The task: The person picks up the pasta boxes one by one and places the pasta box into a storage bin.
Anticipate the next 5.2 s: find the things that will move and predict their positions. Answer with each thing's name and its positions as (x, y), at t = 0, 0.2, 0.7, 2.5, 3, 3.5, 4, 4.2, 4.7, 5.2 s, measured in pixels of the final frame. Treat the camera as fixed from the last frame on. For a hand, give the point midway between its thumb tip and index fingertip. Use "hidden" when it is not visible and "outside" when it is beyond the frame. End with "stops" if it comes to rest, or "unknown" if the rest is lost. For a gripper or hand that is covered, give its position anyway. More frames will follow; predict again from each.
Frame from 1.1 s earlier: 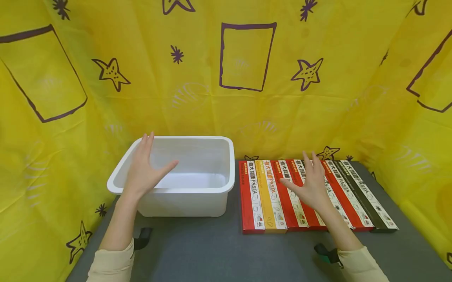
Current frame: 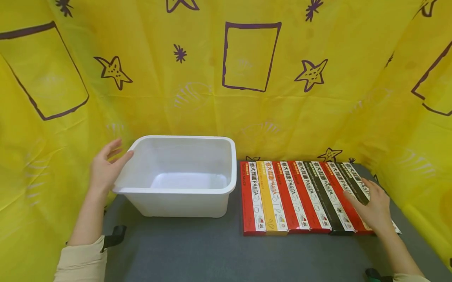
black and white pasta box: (360, 189) (360, 189) (360, 189) hidden (362, 184) (337, 169) (305, 158) (294, 155) (269, 150) (249, 147)
left hand: (121, 145) (122, 147) (132, 153) (134, 157) unknown
right hand: (356, 187) (366, 192) (376, 204) unknown

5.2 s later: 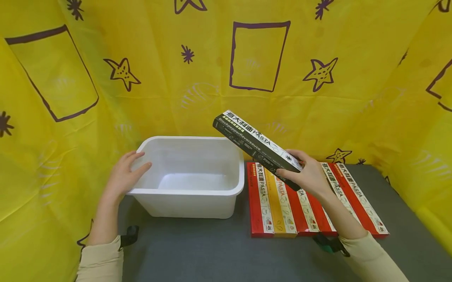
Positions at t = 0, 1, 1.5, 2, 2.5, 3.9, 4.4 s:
black and white pasta box: (258, 148) (217, 154) (206, 162) (202, 175) (202, 188) stops
right hand: (280, 161) (241, 159) (223, 160) (210, 169) (198, 170) (263, 164) (282, 173)

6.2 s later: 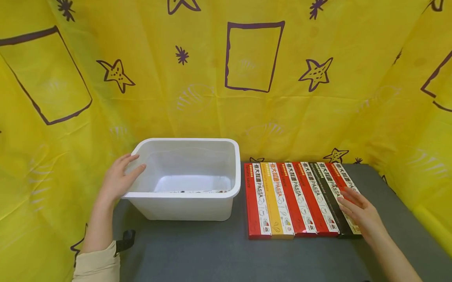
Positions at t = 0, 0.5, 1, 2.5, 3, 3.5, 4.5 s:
right hand: (342, 193) (368, 200) (372, 205) unknown

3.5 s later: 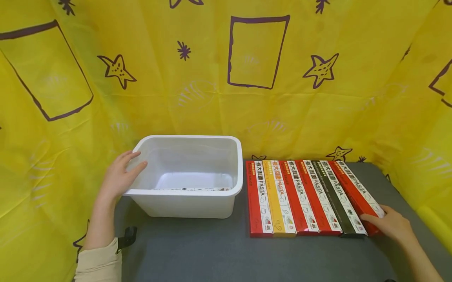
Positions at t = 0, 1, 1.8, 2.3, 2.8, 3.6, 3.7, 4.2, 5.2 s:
red and white pasta box: (357, 194) (362, 188) (344, 175) (324, 168) (307, 162) (276, 156) (272, 155) (252, 154) (217, 154)
right hand: (373, 211) (380, 206) (361, 193) (340, 185) (323, 178) (295, 170) (291, 170) (271, 166) (234, 157)

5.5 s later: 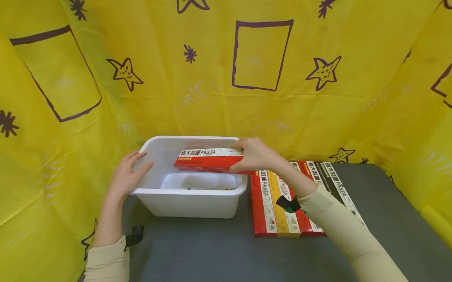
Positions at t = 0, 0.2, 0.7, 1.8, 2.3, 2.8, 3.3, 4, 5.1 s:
red and white pasta box: (215, 161) (212, 164) (199, 179) stops
right hand: (225, 159) (220, 160) (213, 150) (280, 172) (300, 183) (312, 191) (331, 199) (347, 207) (348, 210)

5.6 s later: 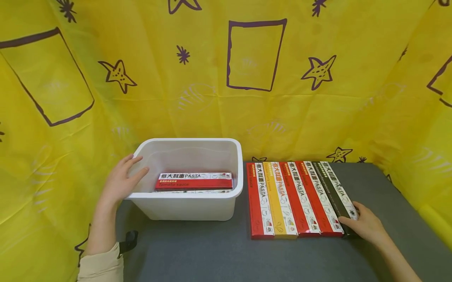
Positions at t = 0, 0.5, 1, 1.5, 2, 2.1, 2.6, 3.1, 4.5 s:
black and white pasta box: (335, 196) (336, 196) (336, 196) (337, 196) (339, 195) (339, 194) (334, 185) (323, 178) (277, 166)
right hand: (347, 210) (348, 212) (348, 212) (349, 211) (353, 206) (354, 205) (349, 199) (336, 193) (292, 180)

